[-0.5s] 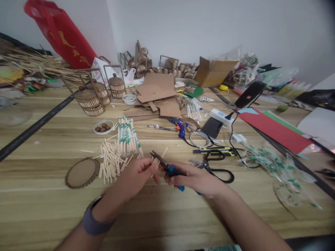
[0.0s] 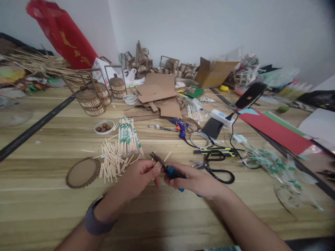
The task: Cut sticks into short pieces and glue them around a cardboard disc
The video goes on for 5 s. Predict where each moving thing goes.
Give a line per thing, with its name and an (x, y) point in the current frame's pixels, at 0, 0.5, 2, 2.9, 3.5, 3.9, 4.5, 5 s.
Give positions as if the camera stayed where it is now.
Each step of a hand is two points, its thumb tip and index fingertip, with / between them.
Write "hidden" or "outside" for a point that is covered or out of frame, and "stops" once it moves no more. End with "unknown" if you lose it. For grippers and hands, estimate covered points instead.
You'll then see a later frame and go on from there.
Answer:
blue-handled pliers: (170, 171) (170, 171) (169, 170) (183, 157) (166, 167) (181, 158) (173, 165) (170, 167)
partly cut wooden stick: (165, 160) (165, 160) (164, 159) (165, 160) (163, 167) (171, 167) (162, 172) (159, 166)
left hand: (164, 167)/(160, 186) (163, 168)/(156, 187) (161, 163)/(160, 176) (159, 165)/(156, 177) (159, 172)/(164, 175) (161, 162)/(158, 175) (169, 167)/(167, 179) (165, 162)/(165, 172)
right hand: (170, 185)/(163, 178) (172, 187)/(164, 179) (171, 185)/(165, 179) (175, 159)/(172, 154) (170, 171)/(167, 168) (170, 165)/(174, 165) (165, 172)/(164, 164) (160, 178)/(161, 162)

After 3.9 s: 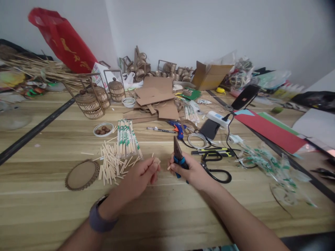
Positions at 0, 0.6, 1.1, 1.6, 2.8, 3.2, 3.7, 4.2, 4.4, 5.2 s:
blue-handled pliers: (178, 159) (172, 166) (169, 167) (168, 168) (169, 165) (169, 165) (170, 163) (174, 159) (175, 161) (171, 166)
bunch of short wooden sticks: (157, 162) (159, 170) (155, 164) (155, 164) hidden hidden hidden hidden hidden hidden
partly cut wooden stick: (170, 167) (161, 173) (158, 167) (157, 168) hidden hidden hidden hidden hidden hidden
short wooden measuring stick: hidden hidden hidden hidden (134, 178) (152, 187) stops
green-printed chopstick wrapper: hidden hidden hidden hidden hidden (136, 142) (138, 141) (148, 144) (161, 157) (146, 161)
left hand: (159, 163)/(157, 176) (167, 168)/(165, 179) (164, 163)/(163, 173) (164, 165)/(162, 173) (139, 148)/(138, 154) (147, 158)/(145, 164) (148, 160)/(146, 165) (156, 166)/(159, 165) (176, 193)/(178, 193) (126, 141)/(131, 149)
right hand: (168, 166)/(172, 166) (163, 172)/(163, 165) (159, 178)/(159, 163) (159, 178)/(159, 165) (162, 170)/(163, 164) (163, 170)/(163, 165) (164, 167)/(164, 166) (165, 162)/(166, 161) (166, 160)/(163, 158) (160, 172)/(164, 176)

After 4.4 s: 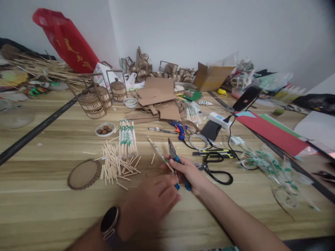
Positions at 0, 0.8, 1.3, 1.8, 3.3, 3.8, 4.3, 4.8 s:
blue-handled pliers: (176, 162) (172, 167) (174, 168) (176, 165) (264, 151) (168, 173) (176, 164) (184, 153)
green-printed chopstick wrapper: (162, 158) (147, 161) (152, 164) (154, 161) hidden hidden hidden hidden
wooden chopstick: hidden hidden hidden (142, 153) (154, 170) (167, 188) (177, 180) (188, 172)
wooden chopstick: hidden hidden hidden (141, 154) (157, 174) (172, 193) (177, 173) (186, 161)
left hand: (178, 194)/(179, 193) (127, 141)/(133, 149) (133, 147)/(138, 155) (151, 156)/(154, 166) (139, 145)/(139, 151) (156, 155)/(157, 165) (161, 162)/(161, 175) (144, 162)/(144, 169)
right hand: (168, 161)/(165, 159) (162, 172)/(165, 176) (163, 170)/(168, 177) (165, 168)/(170, 174) (248, 149)/(246, 148) (162, 181)/(165, 183) (171, 168)/(175, 173) (184, 158)/(185, 159)

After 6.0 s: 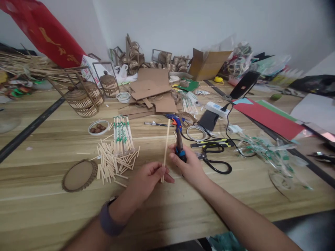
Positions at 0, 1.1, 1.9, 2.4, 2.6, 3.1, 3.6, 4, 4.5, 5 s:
blue-handled pliers: (180, 150) (169, 162) (161, 170) (166, 162) (166, 162) (165, 164) stops
short wooden measuring stick: (162, 174) (154, 165) (150, 159) (146, 158) (151, 160) (153, 163) (154, 163) (153, 163) stops
wooden chopstick: (166, 148) (151, 140) (142, 129) (151, 129) (160, 136) (163, 140) stops
left hand: (168, 166)/(168, 175) (161, 158)/(162, 165) (155, 154)/(155, 160) (152, 155)/(153, 166) (156, 161)/(157, 170) (157, 165)/(159, 176) (157, 167)/(156, 180) (157, 165)/(154, 182) (155, 165)/(151, 183) (156, 162)/(151, 182)
right hand: (169, 153)/(170, 150) (159, 171)/(160, 157) (163, 182)/(157, 176) (170, 174)/(165, 172) (170, 176)/(165, 173) (171, 179)/(165, 176) (171, 181)/(167, 176) (169, 178)/(167, 176) (166, 177)/(165, 176) (169, 182)/(164, 178)

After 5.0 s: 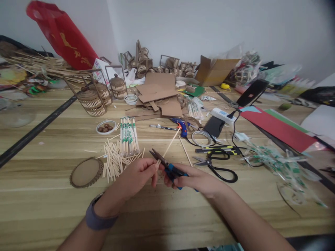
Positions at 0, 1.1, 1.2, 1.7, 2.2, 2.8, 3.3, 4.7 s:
blue-handled pliers: (170, 169) (170, 168) (170, 168) (181, 158) (172, 160) (181, 157) (170, 167) (173, 164)
wooden chopstick: (170, 145) (172, 145) (172, 144) (174, 144) (187, 154) (183, 153) (181, 154) (164, 148)
left hand: (161, 164)/(156, 184) (160, 164)/(152, 179) (160, 164)/(153, 178) (158, 162)/(158, 172) (160, 170)/(160, 176) (163, 164)/(163, 176) (169, 168)/(167, 179) (168, 163)/(166, 173)
right hand: (174, 185)/(169, 181) (170, 181)/(167, 178) (168, 179)/(165, 175) (176, 164)/(172, 155) (171, 165)/(172, 160) (174, 163)/(176, 163) (170, 174)/(164, 163) (162, 174)/(166, 156)

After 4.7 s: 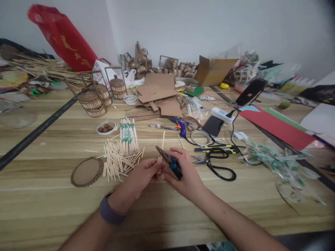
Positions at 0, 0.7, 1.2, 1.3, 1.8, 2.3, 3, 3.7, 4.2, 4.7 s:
short wooden measuring stick: (159, 162) (153, 158) (148, 155) (147, 154) (155, 161) (158, 163) stops
wooden chopstick: (163, 147) (164, 148) (152, 139) (152, 139) (164, 145) (168, 149) stops
left hand: (167, 162)/(165, 171) (170, 165)/(171, 169) (154, 151)/(155, 157) (154, 150)/(155, 156) (161, 162)/(161, 172) (165, 165)/(163, 178) (165, 166)/(164, 178) (163, 166)/(160, 181) (161, 163)/(159, 174) (161, 163)/(159, 177)
right hand: (161, 173)/(165, 155) (162, 174)/(164, 156) (169, 168)/(171, 175) (171, 167)/(171, 175) (172, 168)/(168, 176) (172, 169)/(168, 178) (171, 172)/(168, 177) (164, 177)/(164, 175) (163, 174)/(163, 173) (165, 174)/(162, 174)

